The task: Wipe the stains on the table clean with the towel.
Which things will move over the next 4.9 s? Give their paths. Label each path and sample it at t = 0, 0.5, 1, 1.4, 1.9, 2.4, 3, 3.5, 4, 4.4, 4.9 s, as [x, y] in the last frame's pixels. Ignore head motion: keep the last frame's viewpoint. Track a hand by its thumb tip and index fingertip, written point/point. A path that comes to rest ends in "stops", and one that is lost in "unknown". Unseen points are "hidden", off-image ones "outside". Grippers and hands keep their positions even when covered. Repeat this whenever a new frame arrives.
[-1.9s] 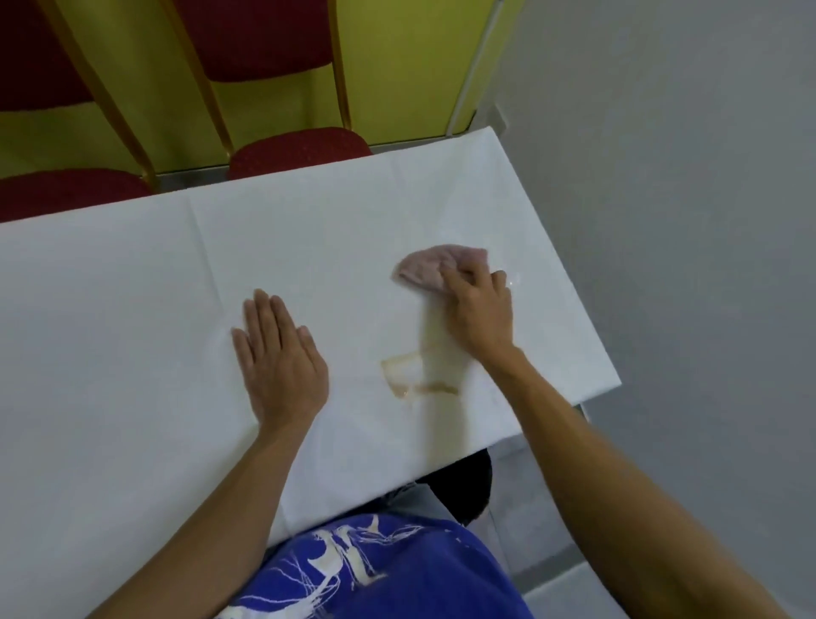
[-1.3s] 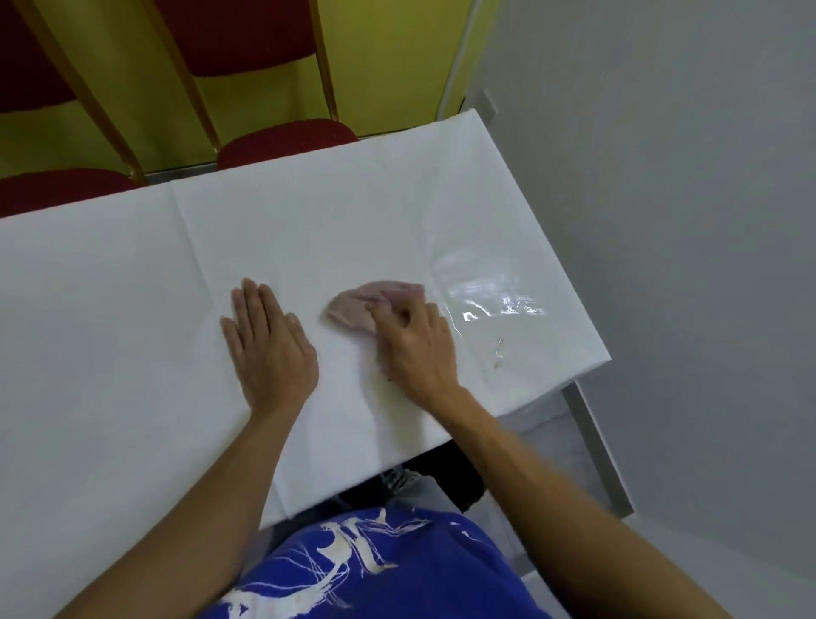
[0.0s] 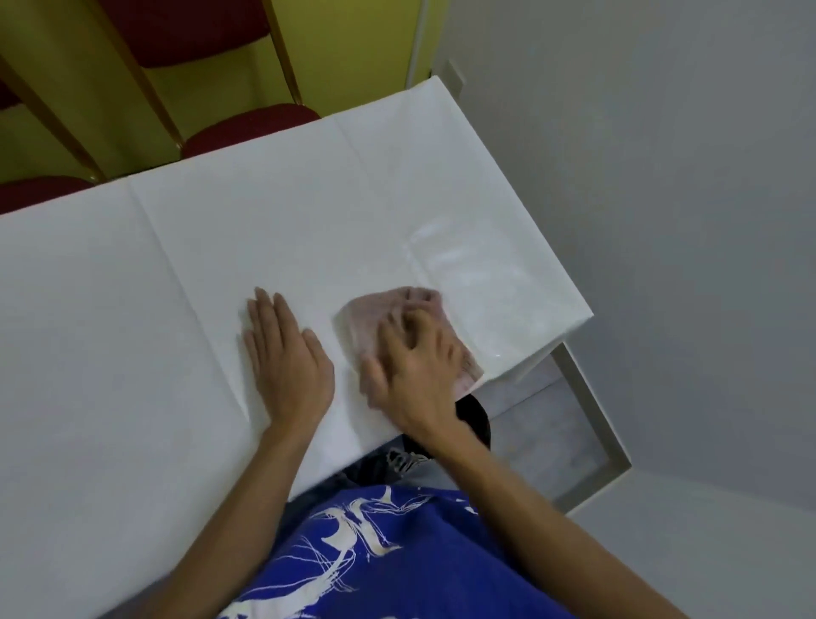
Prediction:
pink towel: [400, 322] [505, 250] [418, 237] [300, 275] [322, 204] [381, 138] [376, 184] [386, 305] [335, 357] [507, 274] [397, 350]
left hand: [296, 335]/[266, 301] [304, 340]/[273, 312] [305, 341]/[274, 313] [310, 346]/[277, 312] [211, 337]/[179, 313] [206, 343]/[174, 316] [207, 344]/[175, 318] [207, 345]/[175, 320] [278, 381]/[249, 347] [281, 383]/[251, 350] [216, 451]/[185, 415]
right hand: [374, 351]/[391, 327] [494, 261]/[508, 239] [432, 266]/[422, 237] [305, 300]/[297, 276] [318, 236]/[327, 204] [380, 166]/[390, 131] [382, 215]/[383, 183] [409, 339]/[397, 303] [356, 398]/[335, 357] [498, 308]/[508, 275] [416, 388]/[410, 351]

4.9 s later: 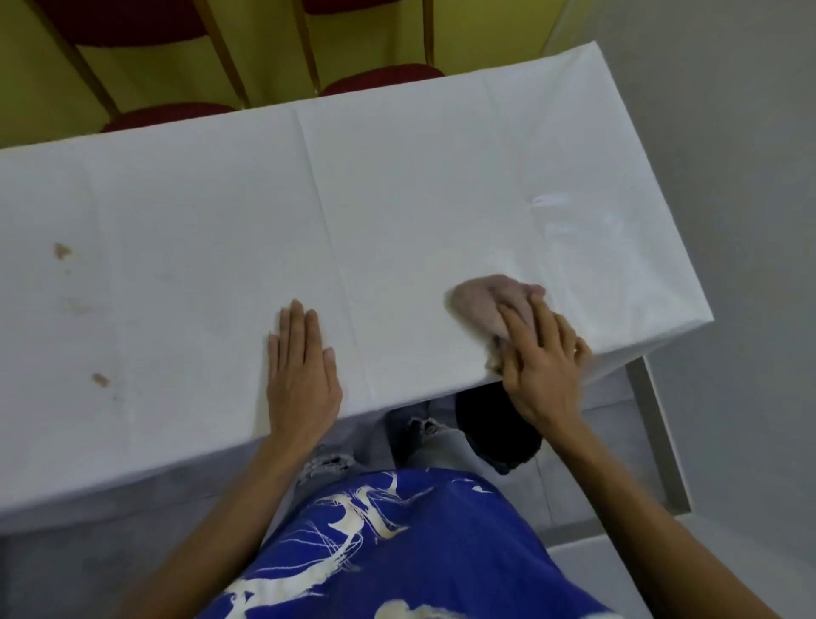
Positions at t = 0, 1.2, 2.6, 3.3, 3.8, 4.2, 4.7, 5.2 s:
pink towel: [497, 304] [97, 413] [20, 326] [30, 234] outside [91, 127] outside outside
left hand: [323, 350]/[303, 314] [13, 469]/outside outside outside outside outside outside outside
right hand: [509, 344]/[509, 308] [144, 444]/[107, 411] [52, 356]/[33, 322] [76, 271]/[41, 223] outside [89, 166]/[113, 134] outside outside

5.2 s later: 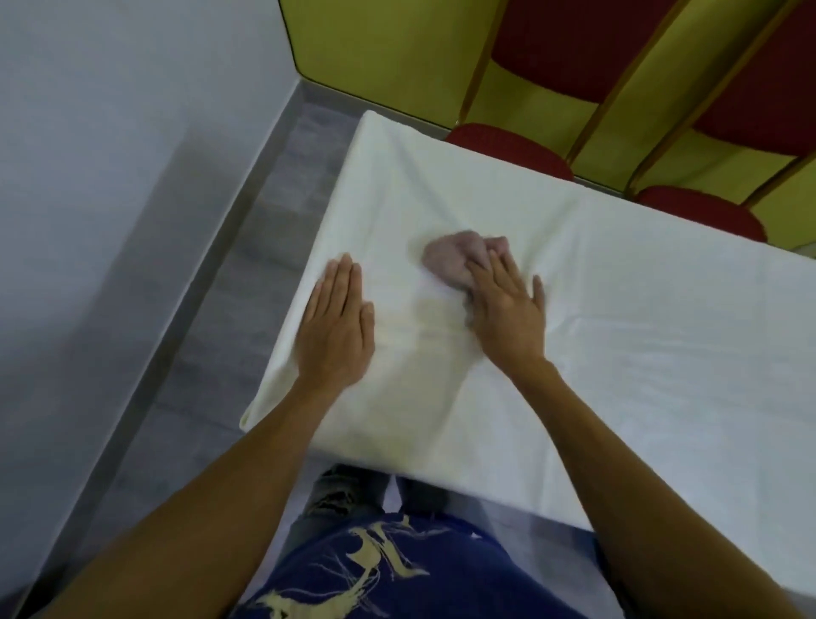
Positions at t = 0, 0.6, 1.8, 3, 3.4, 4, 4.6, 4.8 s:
pink towel: [463, 258] [465, 337] [371, 408] [602, 356] [645, 303] [606, 235] [599, 232] [762, 234]
left hand: [364, 303]/[348, 266] [362, 304]/[347, 267] [350, 390]/[329, 341] [437, 372]/[423, 329] [478, 356]/[458, 317] [542, 354]/[521, 317] stops
right hand: [478, 298]/[475, 257] [476, 383]/[476, 342] [351, 448]/[366, 409] [576, 393]/[598, 350] [645, 346]/[656, 305] [613, 274]/[615, 229] [608, 266]/[608, 222] [742, 272]/[762, 235]

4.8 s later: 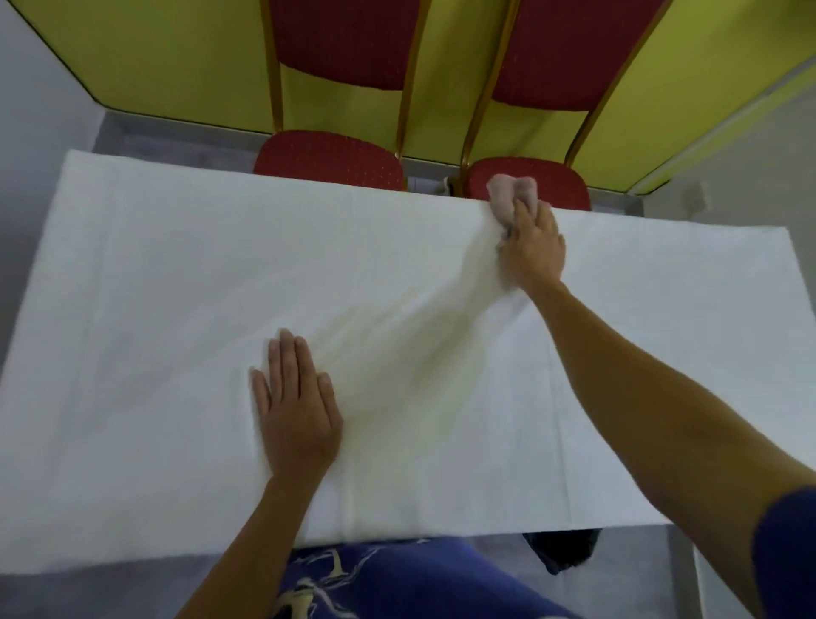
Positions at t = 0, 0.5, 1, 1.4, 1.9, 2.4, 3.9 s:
pink towel: [514, 200] [367, 332] [429, 364] [518, 392] [399, 441] [409, 461] [596, 363]
left hand: [316, 379]/[290, 343] [318, 376]/[289, 342] [318, 379]/[289, 343] [291, 412]/[266, 370] [293, 458]/[271, 416] [372, 467]/[355, 418] [540, 412]/[504, 381]
right hand: [508, 239]/[517, 200] [392, 379]/[373, 329] [416, 405]/[437, 359] [505, 428]/[517, 398] [409, 489]/[411, 444] [405, 520]/[403, 472] [617, 400]/[600, 365]

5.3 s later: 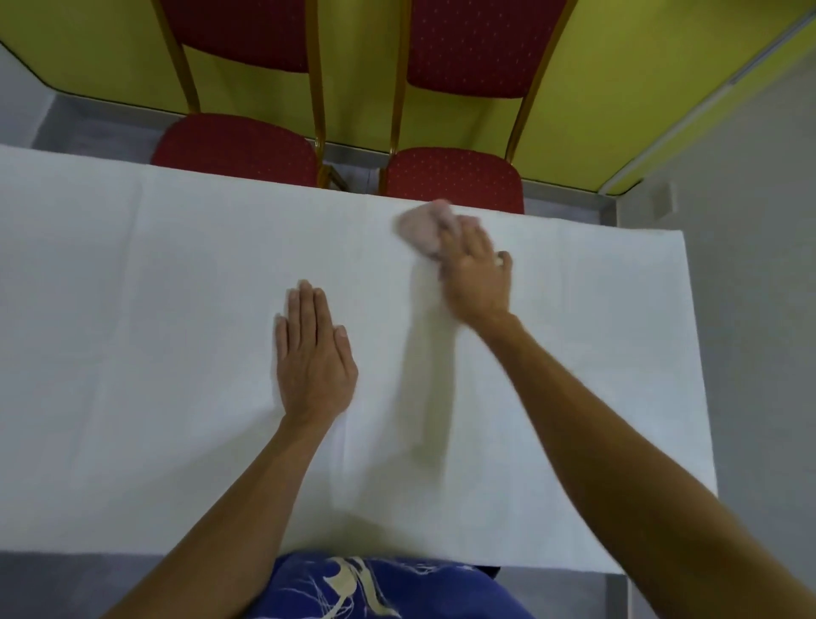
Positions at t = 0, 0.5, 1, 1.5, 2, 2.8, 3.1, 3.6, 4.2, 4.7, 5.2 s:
pink towel: [431, 228] [353, 218] [647, 250] [580, 318] [498, 387] [497, 456] [669, 467] [598, 436] [551, 440] [494, 500] [603, 512]
left hand: [333, 328]/[309, 293] [336, 327]/[311, 294] [373, 320]/[356, 285] [452, 357]/[437, 316] [455, 361]/[439, 318] [405, 440]/[391, 397] [406, 440]/[392, 399] [405, 440]/[390, 397] [409, 444]/[391, 399] [408, 445]/[390, 399] [342, 461]/[333, 417]
right hand: [454, 264]/[449, 218] [353, 252]/[346, 212] [629, 287]/[649, 255] [597, 361]/[600, 321] [491, 442]/[500, 393] [510, 511]/[509, 461] [639, 499]/[667, 477] [593, 482]/[613, 446] [546, 490]/[563, 453] [486, 555]/[500, 505] [584, 551]/[598, 517]

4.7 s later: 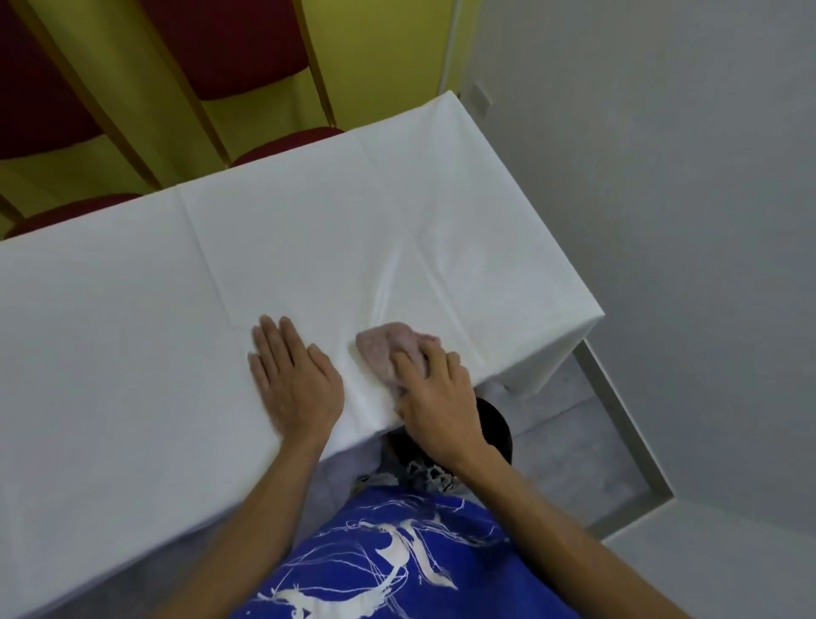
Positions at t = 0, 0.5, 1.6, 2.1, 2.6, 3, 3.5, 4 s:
pink towel: [394, 351] [481, 313] [288, 449] [521, 321] [462, 326] [472, 297] [433, 286] [462, 299]
left hand: [305, 351]/[275, 327] [256, 393]/[229, 364] [224, 455]/[183, 436] [226, 457]/[190, 432] [365, 404]/[332, 373] stops
right hand: [410, 396]/[400, 352] [483, 349]/[483, 321] [320, 487]/[297, 455] [538, 359]/[531, 327] [483, 366]/[473, 330] [482, 324]/[477, 291] [450, 325]/[448, 288] [469, 334]/[470, 305]

